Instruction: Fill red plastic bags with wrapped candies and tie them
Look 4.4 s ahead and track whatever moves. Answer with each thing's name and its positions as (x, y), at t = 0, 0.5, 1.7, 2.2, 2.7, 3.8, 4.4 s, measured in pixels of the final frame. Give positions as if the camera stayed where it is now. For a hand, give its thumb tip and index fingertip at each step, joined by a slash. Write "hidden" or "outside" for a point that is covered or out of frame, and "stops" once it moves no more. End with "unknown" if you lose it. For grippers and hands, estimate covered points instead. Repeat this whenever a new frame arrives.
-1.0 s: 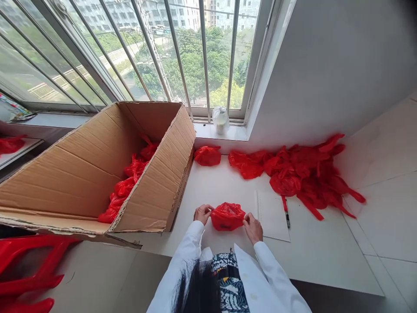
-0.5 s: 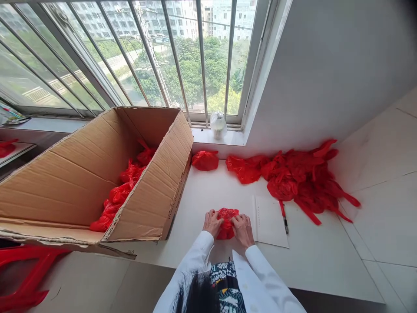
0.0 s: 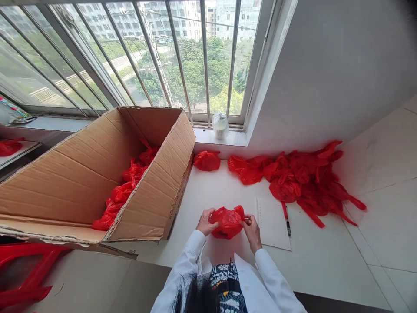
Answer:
red plastic bag of candies: (227, 223) (226, 224) (239, 221) (239, 221) (234, 224) stops
left hand: (218, 221)/(220, 217) (204, 232)/(206, 236) (223, 234)/(215, 239) (212, 232)/(216, 229) (211, 228)/(213, 210) (235, 216)/(235, 212) (231, 213)/(233, 212)
right hand: (241, 219)/(242, 217) (254, 216)/(256, 212) (250, 236)/(244, 222) unknown

